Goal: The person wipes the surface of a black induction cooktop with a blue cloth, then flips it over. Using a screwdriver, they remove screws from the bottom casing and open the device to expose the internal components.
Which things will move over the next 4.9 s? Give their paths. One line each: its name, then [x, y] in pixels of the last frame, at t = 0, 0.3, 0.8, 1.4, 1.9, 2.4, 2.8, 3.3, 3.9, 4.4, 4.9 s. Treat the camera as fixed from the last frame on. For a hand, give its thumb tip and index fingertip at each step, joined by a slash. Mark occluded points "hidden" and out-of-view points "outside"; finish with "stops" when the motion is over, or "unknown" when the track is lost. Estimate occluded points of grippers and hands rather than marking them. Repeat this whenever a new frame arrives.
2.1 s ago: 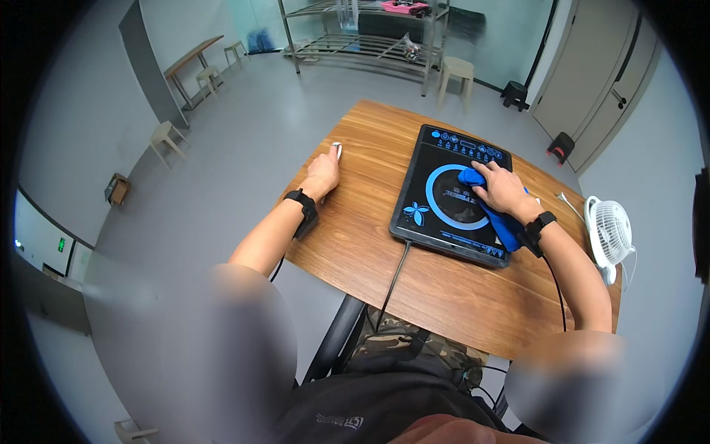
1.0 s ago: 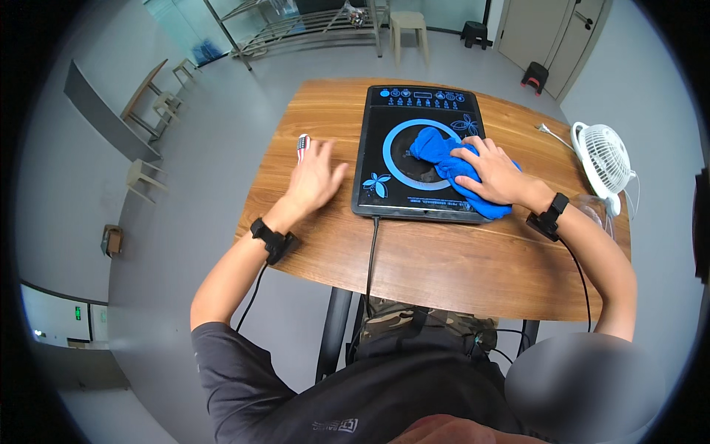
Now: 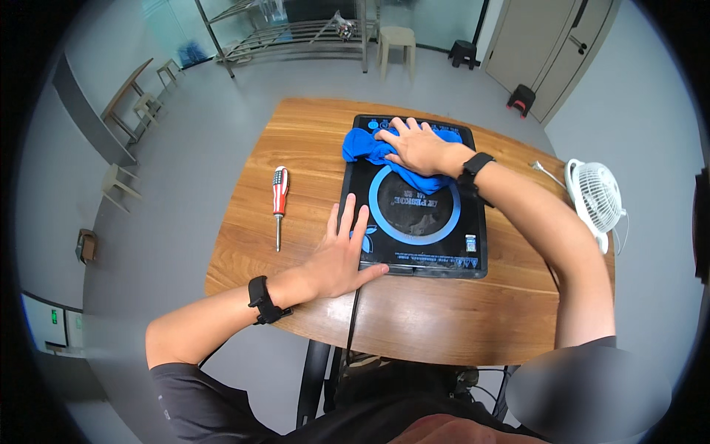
blue cloth: [399, 155] [369, 136] [478, 143] [510, 251] [493, 174] [474, 237] [471, 274] [451, 146] [309, 161] [321, 262] [375, 276]
left hand: [382, 269]/[361, 210] [384, 278]/[360, 209] [382, 275]/[356, 208] [380, 275]/[358, 204] [383, 275]/[364, 204] [389, 271]/[362, 204] [383, 272]/[362, 202] [389, 274]/[370, 205] [389, 273]/[367, 206] [383, 269]/[364, 216] [359, 173]/[367, 158]
right hand: [388, 157]/[378, 137] [348, 142]/[341, 123] [438, 129]/[435, 111] [462, 203]/[462, 177] [463, 142]/[473, 127] [469, 191]/[478, 162] [470, 205]/[479, 176] [458, 118]/[465, 113] [347, 139]/[342, 128] [342, 201]/[333, 183] [337, 256]/[322, 247]

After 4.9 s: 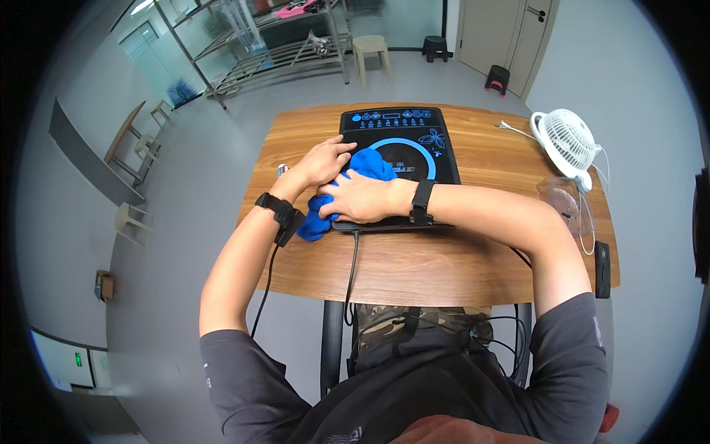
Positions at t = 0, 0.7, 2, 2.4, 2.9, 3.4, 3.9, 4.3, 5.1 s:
black induction cooktop: [397, 164] [397, 164] [397, 164] [397, 164] [404, 169] [418, 169] [433, 164] [419, 152] [331, 178]
blue cloth: [349, 189] [405, 214] [513, 167] [521, 166] stops
left hand: [346, 155]/[352, 144] [346, 180]/[363, 163] [348, 183]/[365, 165] [347, 181]/[363, 165] [351, 181]/[365, 165] [367, 185]/[376, 166] [384, 191]/[392, 167] [385, 177]/[389, 167] [280, 149]/[302, 154]
right hand: [338, 221]/[324, 217] [407, 245]/[397, 247] [499, 149]/[510, 137] [446, 133]/[461, 144] [442, 144]/[457, 167] [459, 134]/[470, 163] [463, 108]/[477, 135] [421, 88]/[446, 101] [293, 129]/[316, 120]

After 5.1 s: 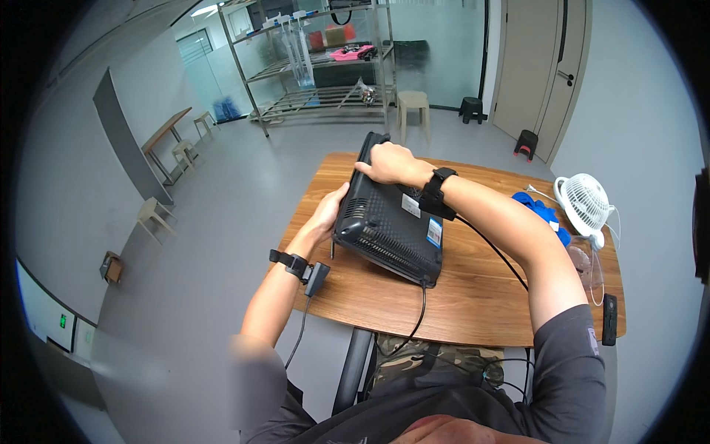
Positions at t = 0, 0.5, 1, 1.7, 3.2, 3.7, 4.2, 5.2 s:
black induction cooktop: [390, 216] [409, 225] [430, 235] [436, 237] [445, 239] stops
red and white screwdriver: [333, 246] [333, 246] [333, 246] [333, 246] [374, 197] [622, 222] [556, 241] [540, 244]
left hand: [345, 184]/[363, 193] [356, 215]/[363, 231] [375, 217]/[368, 249] [388, 219]/[363, 253] [345, 198]/[334, 187] [488, 237]/[479, 211] [498, 270]/[495, 242] [495, 278]/[500, 252]
right hand: [361, 169]/[379, 165] [443, 208]/[463, 227] [454, 217]/[472, 235] [456, 218]/[475, 223] [456, 217]/[473, 222] [461, 223]/[473, 232] [487, 216]/[499, 225] [489, 257]/[502, 248]

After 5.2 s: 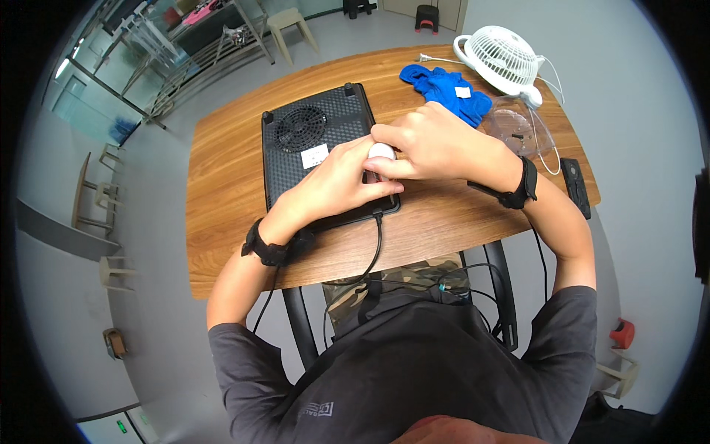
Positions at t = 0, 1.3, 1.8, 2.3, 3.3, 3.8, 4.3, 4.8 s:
left hand: [396, 187]/[391, 152] [393, 182]/[380, 159] [393, 183]/[381, 159] [393, 188]/[383, 158] [388, 187]/[379, 173] [391, 188]/[380, 173] [389, 192]/[378, 176] [389, 183]/[370, 168]
right hand: [372, 167]/[392, 146] [373, 165]/[396, 142] [376, 165]/[394, 141] [377, 166]/[394, 143] [385, 171]/[391, 146] [388, 176]/[395, 144] [381, 177]/[390, 147] [377, 171]/[387, 143]

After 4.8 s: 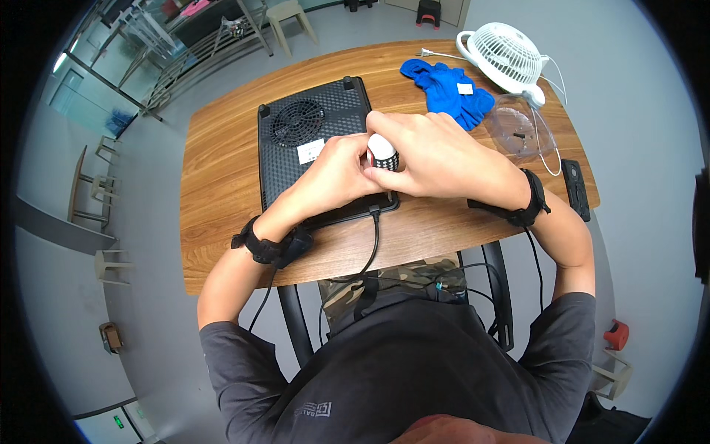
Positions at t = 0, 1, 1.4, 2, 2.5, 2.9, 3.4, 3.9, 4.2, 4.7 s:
red and white screwdriver: [383, 154] [384, 158] [384, 160] [387, 156] [387, 160] [381, 159] [383, 161] [386, 159] [383, 159] [389, 138]
left hand: [388, 180]/[369, 165] [394, 188]/[388, 163] [390, 184]/[382, 165] [386, 181]/[382, 165] [385, 185]/[375, 166] [390, 182]/[384, 160] [390, 187]/[380, 170] [388, 185]/[376, 165] [392, 188]/[385, 166] [379, 190]/[376, 171]
right hand: [376, 168]/[388, 140] [371, 174]/[390, 139] [381, 174]/[392, 143] [385, 173]/[397, 141] [388, 169]/[393, 139] [384, 173]/[394, 139] [380, 171]/[390, 147] [375, 167]/[390, 140] [378, 171]/[390, 144] [377, 154]/[388, 121]

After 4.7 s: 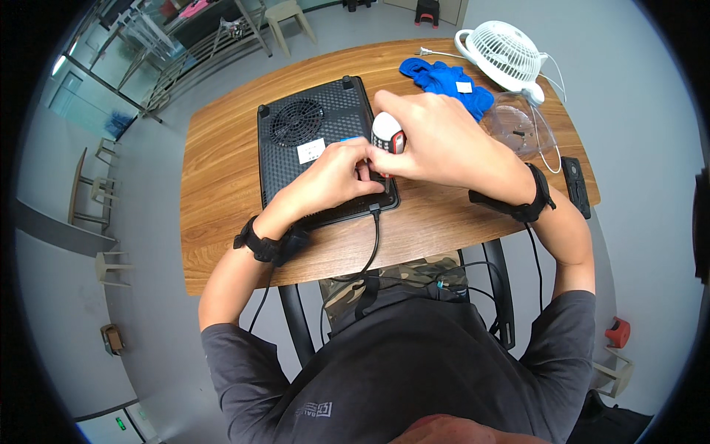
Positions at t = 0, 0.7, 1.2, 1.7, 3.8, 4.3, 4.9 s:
red and white screwdriver: [387, 137] [346, 116] [227, 189] [226, 206] stops
left hand: [379, 189]/[375, 170] [338, 168]/[334, 164] [231, 214]/[231, 214] [233, 222]/[229, 220] [252, 214]/[243, 199] [252, 222]/[246, 204] [261, 221]/[251, 203]
right hand: [375, 152]/[386, 119] [328, 129]/[347, 95] [226, 206]/[232, 175] [223, 220]/[227, 195] [216, 211]/[221, 195] [219, 208]/[222, 199] [220, 205]/[240, 193]

